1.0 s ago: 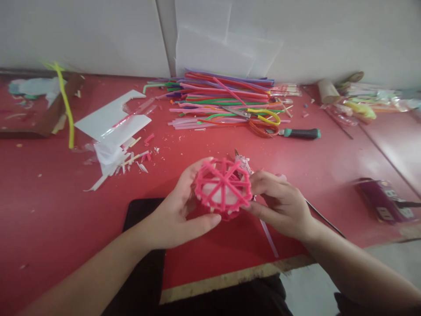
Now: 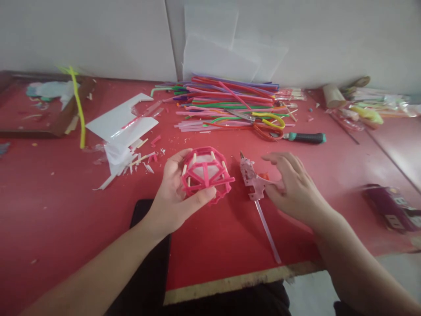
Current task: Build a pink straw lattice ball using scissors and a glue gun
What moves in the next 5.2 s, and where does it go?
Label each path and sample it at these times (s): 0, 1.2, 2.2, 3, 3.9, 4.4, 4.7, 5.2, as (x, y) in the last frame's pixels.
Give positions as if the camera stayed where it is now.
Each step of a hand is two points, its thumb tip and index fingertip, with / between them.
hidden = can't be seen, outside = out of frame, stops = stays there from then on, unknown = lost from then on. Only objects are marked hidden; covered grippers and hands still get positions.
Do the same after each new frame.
pink straw lattice ball: (207, 176) (219, 184) (211, 188) (214, 201) stops
pink hot glue gun: (252, 179) (310, 196) (299, 175) (288, 189) (288, 189) (290, 189) (290, 189) (297, 179)
left hand: (216, 189)/(193, 155) (222, 211)/(202, 155) (206, 173)/(208, 169) (208, 180)/(217, 180) (209, 180)/(218, 180) (210, 181)/(217, 177) (210, 180)/(217, 178) (208, 193)/(215, 174)
right hand: (271, 183)/(261, 161) (295, 207)/(286, 199) (279, 190)/(271, 191) (274, 205)/(266, 211) (275, 205)/(271, 212) (278, 202)/(275, 210) (278, 202)/(276, 210) (277, 190)/(274, 192)

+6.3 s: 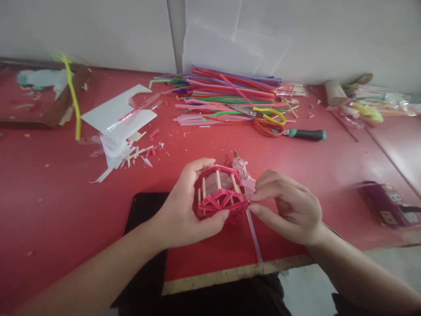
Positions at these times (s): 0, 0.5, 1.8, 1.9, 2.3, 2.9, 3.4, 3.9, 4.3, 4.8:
pink straw lattice ball: (220, 193) (222, 195) (198, 165) (197, 165) (200, 172) (202, 172) (213, 186) stops
pink hot glue gun: (244, 177) (244, 177) (259, 177) (266, 177) (316, 174) (320, 174) stops
left hand: (223, 215)/(213, 166) (228, 219)/(216, 164) (194, 159)/(184, 147) (194, 159)/(183, 147) (198, 166)/(183, 149) (204, 170)/(184, 150) (216, 186)/(200, 159) (222, 198)/(206, 172) stops
right hand: (252, 204)/(252, 203) (248, 206)/(251, 208) (282, 183)/(261, 170) (290, 182)/(267, 170) (334, 172)/(315, 165) (270, 147)/(264, 142) (234, 178)/(231, 179) (233, 187)/(235, 188) (232, 188)/(231, 185) (232, 190)/(234, 188)

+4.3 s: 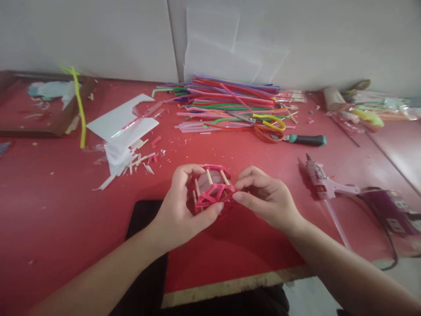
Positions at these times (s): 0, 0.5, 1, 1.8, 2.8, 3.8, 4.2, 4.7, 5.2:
pink straw lattice ball: (213, 190) (214, 191) (214, 190) (203, 178) (191, 168) (199, 177) (202, 182) stops
scissors with yellow and red handles: (261, 124) (261, 124) (261, 124) (261, 124) (260, 120) (287, 189) (288, 199) (282, 199) (282, 200)
left hand: (221, 204)/(205, 178) (221, 205)/(206, 177) (217, 195)/(200, 171) (195, 167)/(190, 158) (181, 161)/(187, 158) (208, 199)/(186, 155) (212, 207)/(190, 161) (213, 205)/(192, 160) (217, 207)/(195, 158)
right hand: (233, 196)/(232, 193) (233, 197)/(235, 196) (259, 168)/(261, 180) (243, 174)/(244, 182) (267, 132)/(266, 131) (282, 197)/(308, 194) (285, 208)/(306, 203) (279, 209)/(300, 204) (279, 215)/(298, 210)

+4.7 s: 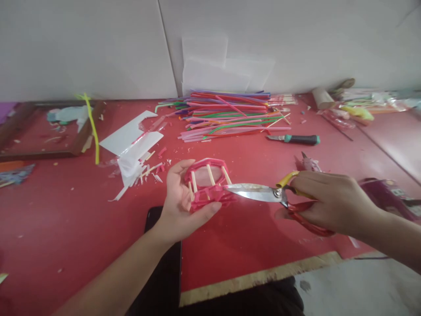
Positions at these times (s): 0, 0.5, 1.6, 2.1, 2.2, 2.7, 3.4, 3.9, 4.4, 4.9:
pink straw lattice ball: (209, 184) (210, 183) (215, 190) (213, 188) (213, 188) (213, 189) (211, 184) (204, 178) (211, 179) (213, 183)
left hand: (220, 204)/(199, 166) (224, 206)/(201, 164) (226, 210)/(209, 174) (225, 207)/(208, 172) (225, 207)/(208, 172) (225, 208)/(207, 172) (220, 201)/(199, 165) (200, 173)/(194, 166) (210, 183)/(202, 166) (217, 195)/(202, 169)

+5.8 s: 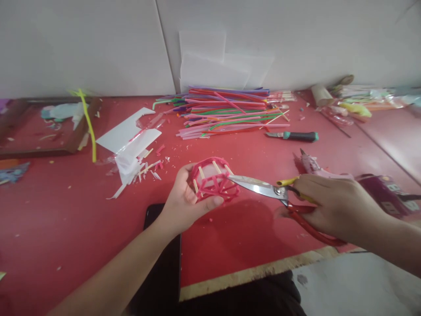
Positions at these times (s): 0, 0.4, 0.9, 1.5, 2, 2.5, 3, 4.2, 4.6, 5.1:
left hand: (224, 197)/(203, 169) (221, 199)/(199, 169) (223, 201)/(206, 164) (225, 205)/(210, 167) (224, 201)/(204, 164) (213, 190)/(193, 164) (221, 198)/(201, 167) (225, 199)/(198, 169) (225, 197)/(195, 168) (226, 196)/(196, 168)
right hand: (280, 208)/(301, 200) (278, 206)/(302, 203) (279, 204)/(301, 196) (279, 210)/(302, 200) (282, 199)/(300, 195) (280, 205)/(296, 196) (275, 211)/(291, 200) (276, 211)/(298, 206) (273, 210)/(292, 200) (274, 209)/(297, 206)

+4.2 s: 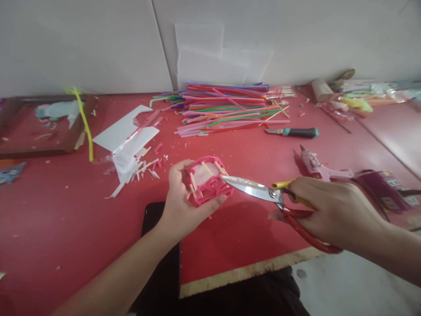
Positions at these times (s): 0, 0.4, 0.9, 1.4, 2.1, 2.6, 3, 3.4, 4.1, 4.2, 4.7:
pink straw lattice ball: (208, 180) (206, 180) (207, 180) (204, 178) (207, 181) (208, 181) (210, 182) (206, 180) (215, 188) (215, 190) (226, 178)
scissors with yellow and red handles: (276, 195) (273, 193) (272, 192) (277, 184) (272, 191) (272, 192) (272, 193) (277, 184) (268, 169) stops
left hand: (224, 197)/(196, 167) (223, 195)/(193, 166) (225, 194)/(194, 167) (217, 190)/(193, 162) (222, 196)/(197, 167) (224, 196)/(197, 167) (225, 198)/(201, 163) (217, 192)/(196, 165) (219, 186)/(212, 168) (217, 185)/(211, 169) (224, 203)/(202, 161)
right hand: (275, 208)/(297, 203) (272, 208)/(291, 198) (273, 206)/(296, 204) (275, 202)/(290, 190) (272, 205)/(290, 194) (272, 204)/(291, 196) (272, 209)/(294, 200) (273, 200)/(288, 188) (276, 184)/(283, 183) (271, 187)/(275, 177) (219, 200)/(228, 163)

